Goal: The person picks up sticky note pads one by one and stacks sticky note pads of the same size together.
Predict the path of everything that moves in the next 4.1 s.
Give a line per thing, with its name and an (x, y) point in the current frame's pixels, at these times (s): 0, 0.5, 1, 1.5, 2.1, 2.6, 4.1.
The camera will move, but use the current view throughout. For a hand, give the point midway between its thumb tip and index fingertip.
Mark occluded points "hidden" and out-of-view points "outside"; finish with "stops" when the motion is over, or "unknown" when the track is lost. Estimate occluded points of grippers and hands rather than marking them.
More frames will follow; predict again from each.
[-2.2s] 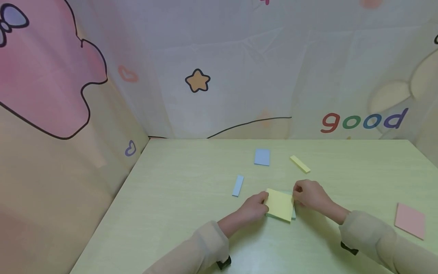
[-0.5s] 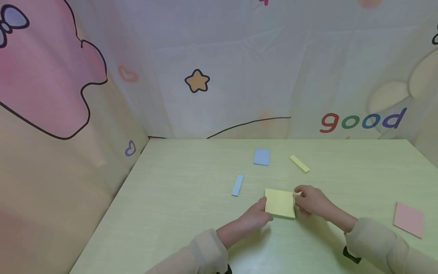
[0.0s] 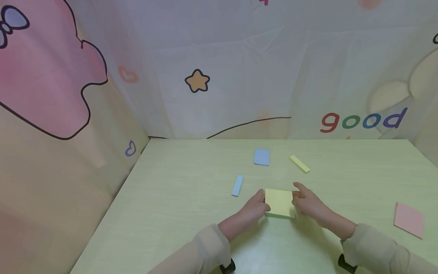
right hand: (290, 188) (287, 189) (287, 189) (285, 189) (286, 189) (290, 189) (327, 189)

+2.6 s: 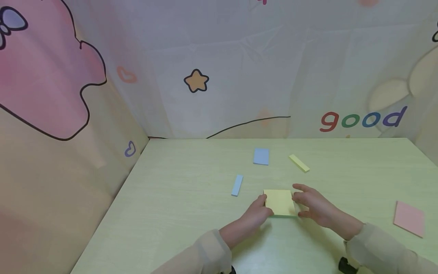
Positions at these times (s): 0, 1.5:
right hand: (290, 189) (327, 188)

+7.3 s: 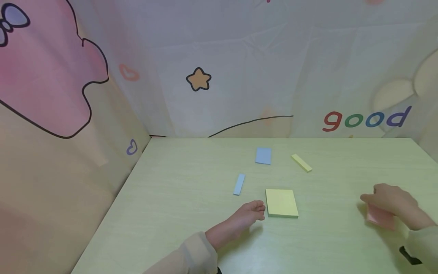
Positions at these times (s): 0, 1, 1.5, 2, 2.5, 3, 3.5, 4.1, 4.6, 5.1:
pink sticky note pad: (381, 212) (361, 212) (354, 211) (345, 209) (336, 207) (329, 208) (326, 208) (323, 208) (322, 207) (319, 206)
right hand: (360, 195) (341, 195) (335, 195) (327, 194) (319, 194) (313, 194) (310, 195) (308, 193) (308, 193) (306, 185)

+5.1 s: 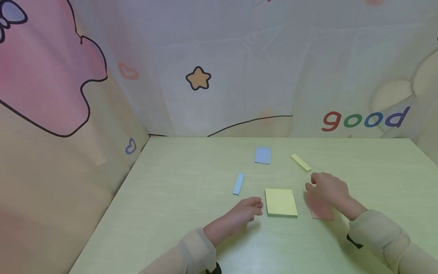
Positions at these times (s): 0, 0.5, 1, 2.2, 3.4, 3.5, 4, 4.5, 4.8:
left hand: (260, 201) (256, 189) (254, 181) (253, 164) (253, 161) (253, 161) (254, 162) (255, 168) (254, 169)
right hand: (305, 185) (298, 177) (286, 172) (276, 157) unknown

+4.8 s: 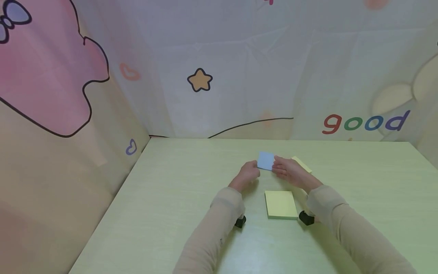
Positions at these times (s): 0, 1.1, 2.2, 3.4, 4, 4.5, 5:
wide blue sticky note pad: (266, 161) (268, 169) (272, 171) (273, 172) stops
right hand: (272, 158) (274, 166) (276, 161) (275, 160) (277, 163) (278, 165) (279, 167)

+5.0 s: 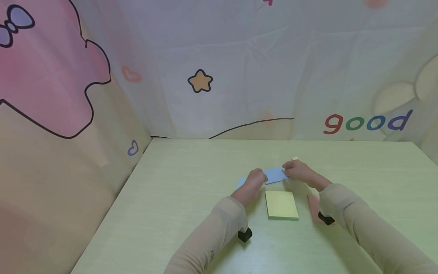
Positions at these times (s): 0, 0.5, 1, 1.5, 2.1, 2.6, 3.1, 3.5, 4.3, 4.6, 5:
wide blue sticky note pad: (276, 175) (276, 175) (272, 176) (272, 176) (274, 177) (278, 175) (286, 176) (295, 180) (309, 189) (313, 195) (316, 199)
left hand: (262, 173) (266, 174) (267, 176) (267, 179) (267, 183) (266, 189) (267, 192) stops
right hand: (280, 167) (280, 171) (277, 173) (277, 175) (280, 176) (284, 175) (290, 173) (299, 177) (311, 185) (314, 189) (317, 193)

